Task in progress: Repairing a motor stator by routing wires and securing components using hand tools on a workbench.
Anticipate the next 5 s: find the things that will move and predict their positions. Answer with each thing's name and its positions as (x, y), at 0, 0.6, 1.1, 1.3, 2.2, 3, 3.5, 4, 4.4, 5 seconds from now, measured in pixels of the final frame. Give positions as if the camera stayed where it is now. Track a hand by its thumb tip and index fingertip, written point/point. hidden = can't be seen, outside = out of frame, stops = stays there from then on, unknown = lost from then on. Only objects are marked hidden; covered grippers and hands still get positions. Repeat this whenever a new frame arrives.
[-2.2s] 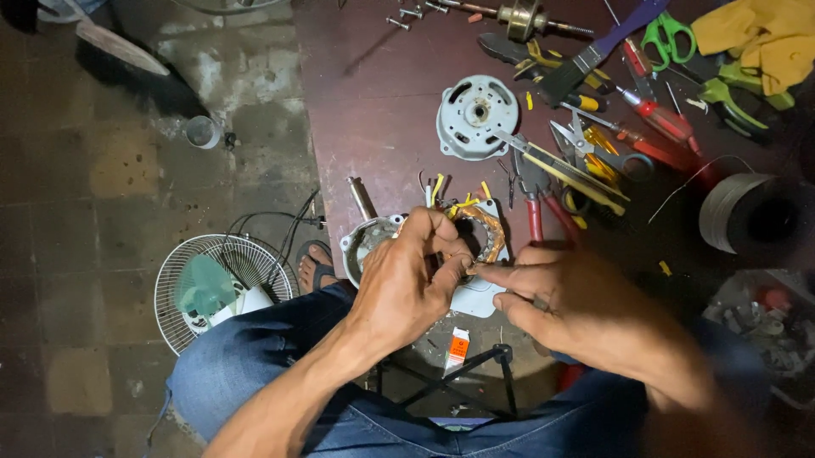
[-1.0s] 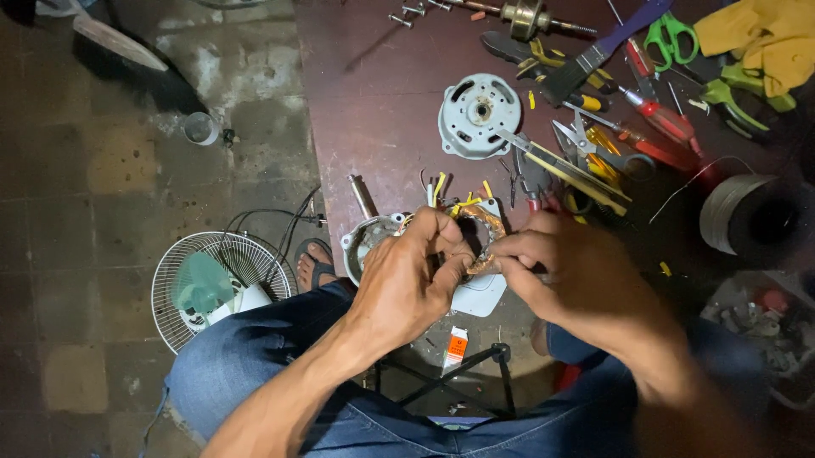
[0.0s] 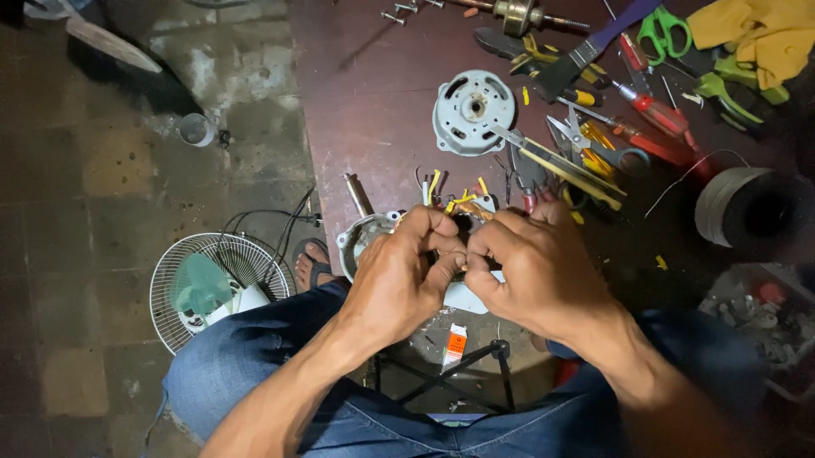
left hand: (458, 261)/(453, 235) (458, 261)/(452, 238) (457, 259)/(452, 239) (456, 259)/(452, 236) (455, 258)/(451, 236) (452, 259)/(450, 237) (460, 254)/(452, 232) (459, 249)/(446, 224) stops
right hand: (482, 254)/(483, 263) (486, 255)/(473, 250) (478, 251)/(481, 263) (474, 255)/(479, 262) (471, 261)/(479, 260) (477, 246)/(488, 266) (480, 252)/(484, 263) (463, 266)/(468, 246) (468, 241)/(479, 258) (483, 242)/(495, 248)

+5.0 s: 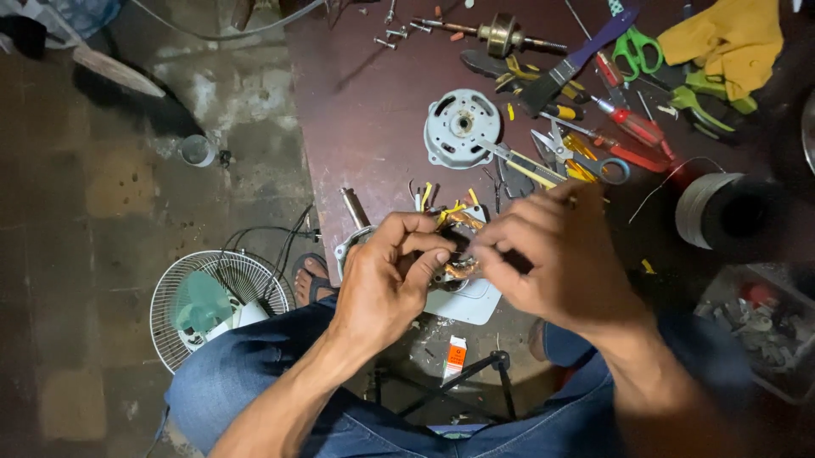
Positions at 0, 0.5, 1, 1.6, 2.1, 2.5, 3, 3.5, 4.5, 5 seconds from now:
short yellow insulating sleeve: (511, 112) (511, 112) (511, 112) (511, 112) (511, 112) (500, 155) (484, 214) (467, 280) (459, 302) (469, 307)
metal coil spring with pointed end: hidden (598, 218) (618, 218) hidden hidden hidden hidden hidden (607, 226) (607, 226)
left hand: (446, 253)/(437, 226) (420, 233)/(418, 195) (268, 192)/(281, 184) (243, 192)/(257, 186) (275, 189)/(285, 183) (257, 185)/(271, 175) (242, 203)/(256, 193) (487, 317)/(489, 303) (490, 326)/(482, 310) (475, 336)/(482, 332)
right hand: (473, 247)/(483, 252) (559, 192)/(569, 187) (611, 201)/(603, 185) (559, 207)/(553, 200) (579, 180)/(572, 170) (546, 128)/(518, 117) (551, 129)/(529, 122) (505, 310)/(503, 293) (517, 311)/(510, 308) (497, 332)/(496, 321)

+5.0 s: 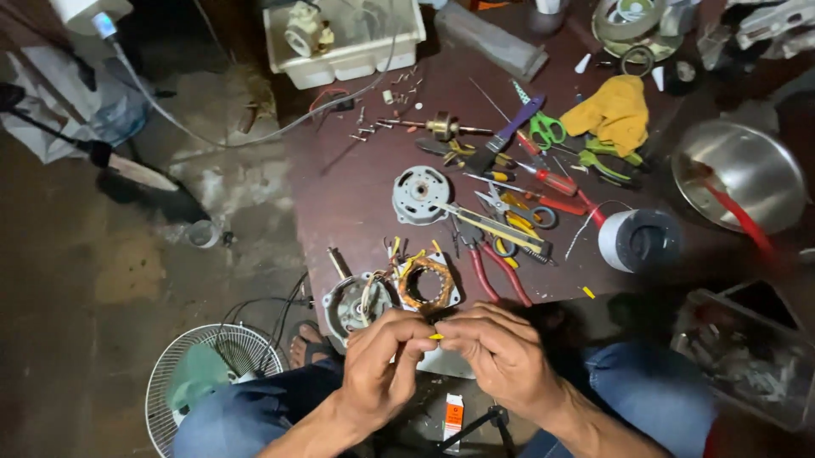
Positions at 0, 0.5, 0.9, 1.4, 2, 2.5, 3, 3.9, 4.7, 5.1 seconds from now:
short yellow insulating sleeve: (436, 336) (437, 337) (416, 324) (381, 299) (389, 288) (396, 294) (390, 296) (403, 303) hidden hidden
metal coil spring with pointed end: (540, 257) (540, 257) (540, 257) (541, 254) (507, 303) (440, 329) (440, 330) (420, 329) (430, 362) (422, 356)
left hand: (422, 338)/(429, 337) (424, 336)/(432, 340) (414, 324)/(420, 325) (367, 298)/(367, 306) (372, 289)/(373, 300) (383, 295)/(383, 308) (391, 305)/(384, 299) (390, 312)/(383, 274) (409, 340)/(421, 339) (411, 328)/(407, 332)
right hand: (444, 339)/(441, 330) (445, 336)/(441, 335) (479, 298)/(471, 284) (534, 266)/(554, 236) (503, 313)/(491, 288) (443, 342)/(434, 313) (440, 343)/(429, 316) (433, 348)/(411, 320) (443, 371)/(418, 380) (427, 371)/(404, 326)

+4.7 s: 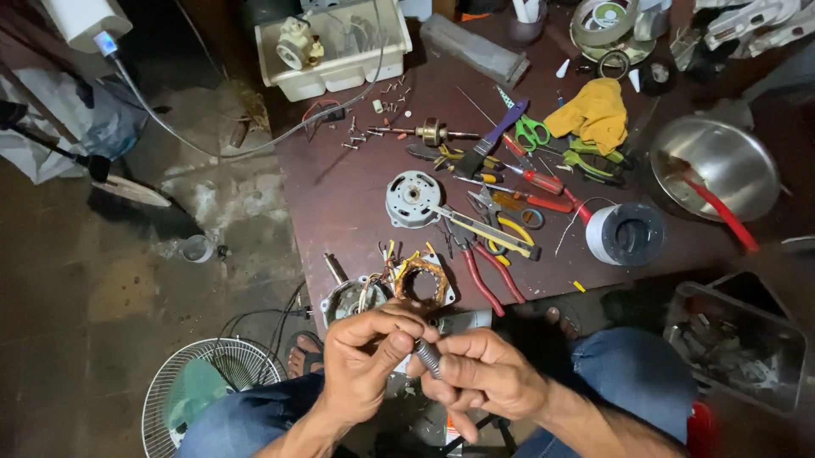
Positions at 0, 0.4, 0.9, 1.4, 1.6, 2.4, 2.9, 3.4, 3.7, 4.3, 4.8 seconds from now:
short yellow insulating sleeve: hidden hidden (415, 326) (405, 318) (382, 306) (395, 302) (403, 299) (415, 333) (415, 337) (415, 328) (428, 259)
metal coil spring with pointed end: (430, 359) (422, 352) (432, 344) (436, 341) (431, 335) (498, 263) (530, 228) stops
left hand: (410, 335)/(421, 334) (411, 326)/(407, 330) (408, 318)/(417, 314) (405, 321)/(413, 316) (382, 310)/(391, 303) (372, 290)/(375, 286) (398, 310)/(399, 294) (402, 333)/(407, 337) (403, 334)/(410, 342) (403, 325)/(410, 328) (392, 270)/(394, 268)
right hand: (443, 367)/(419, 378) (428, 367)/(403, 324) (439, 355)/(425, 369) (447, 344)/(414, 342) (440, 346)/(412, 341) (475, 228)/(480, 222) (406, 305)/(406, 288) (423, 341)/(418, 329) (420, 345)/(419, 330) (424, 334)/(423, 327) (435, 257)/(431, 254)

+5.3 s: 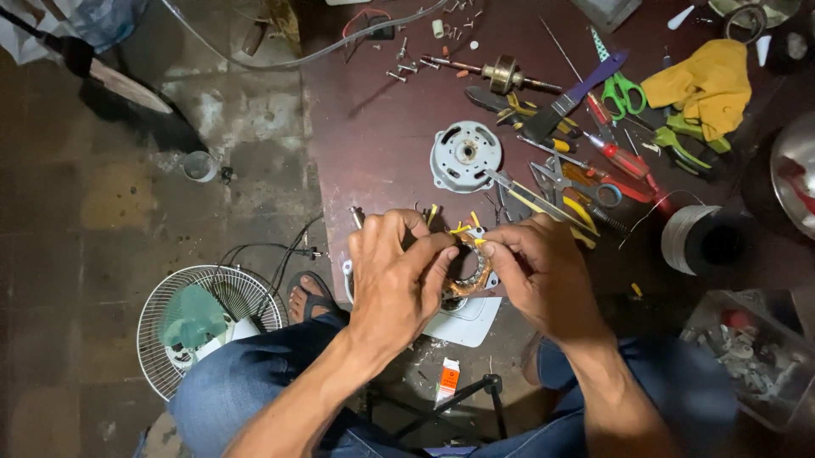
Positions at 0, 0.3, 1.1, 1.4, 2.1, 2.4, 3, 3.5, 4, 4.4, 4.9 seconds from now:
short yellow insulating sleeve: (479, 242) (478, 242) (473, 246) (466, 252) (458, 251) (456, 251) (457, 253) (453, 254) (445, 264) hidden hidden
left hand: (452, 251)/(449, 253) (455, 253)/(452, 255) (457, 254)/(453, 254) (458, 255)/(455, 254) (440, 257)/(445, 250) (442, 257)/(453, 246) (430, 263)/(450, 257) (430, 269)/(440, 255) (456, 271)/(462, 244) (448, 271)/(449, 253) (443, 274)/(455, 256)
right hand: (488, 245)/(486, 236) (487, 244)/(484, 238) (483, 248)/(479, 243) (476, 254)/(472, 248) (467, 255)/(464, 247) (463, 258)/(459, 245) (460, 261)/(456, 248) (475, 259)/(475, 259) (476, 268)/(477, 272) (480, 278)/(475, 274) (475, 278)/(472, 276)

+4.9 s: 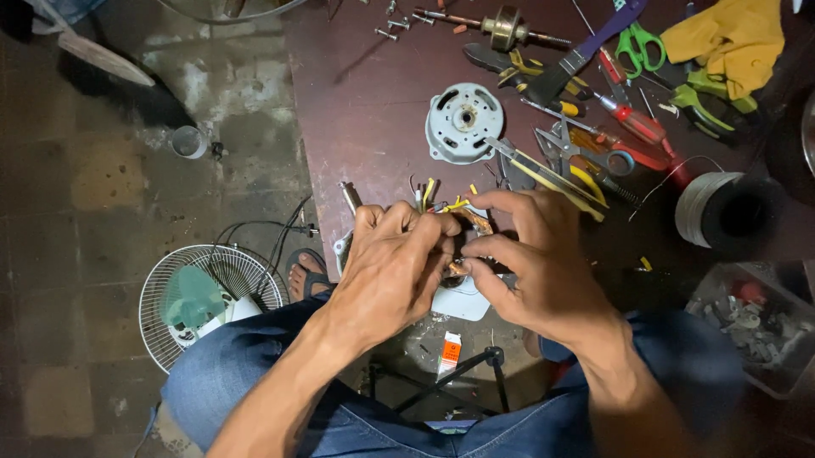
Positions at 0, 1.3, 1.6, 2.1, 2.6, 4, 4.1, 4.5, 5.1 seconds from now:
left hand: (438, 254)/(450, 235) (440, 258)/(449, 240) (443, 262)/(448, 243) (445, 256)/(446, 239) (449, 256)/(445, 239) (445, 264)/(443, 242) (444, 264)/(444, 245) (446, 262)/(443, 252) (447, 262)/(441, 232)
right hand: (473, 258)/(469, 256) (473, 254)/(477, 255) (475, 270)/(478, 267) (468, 276)/(465, 266) (468, 267)/(466, 268) (472, 274)/(468, 272) (473, 273)/(466, 272) stops

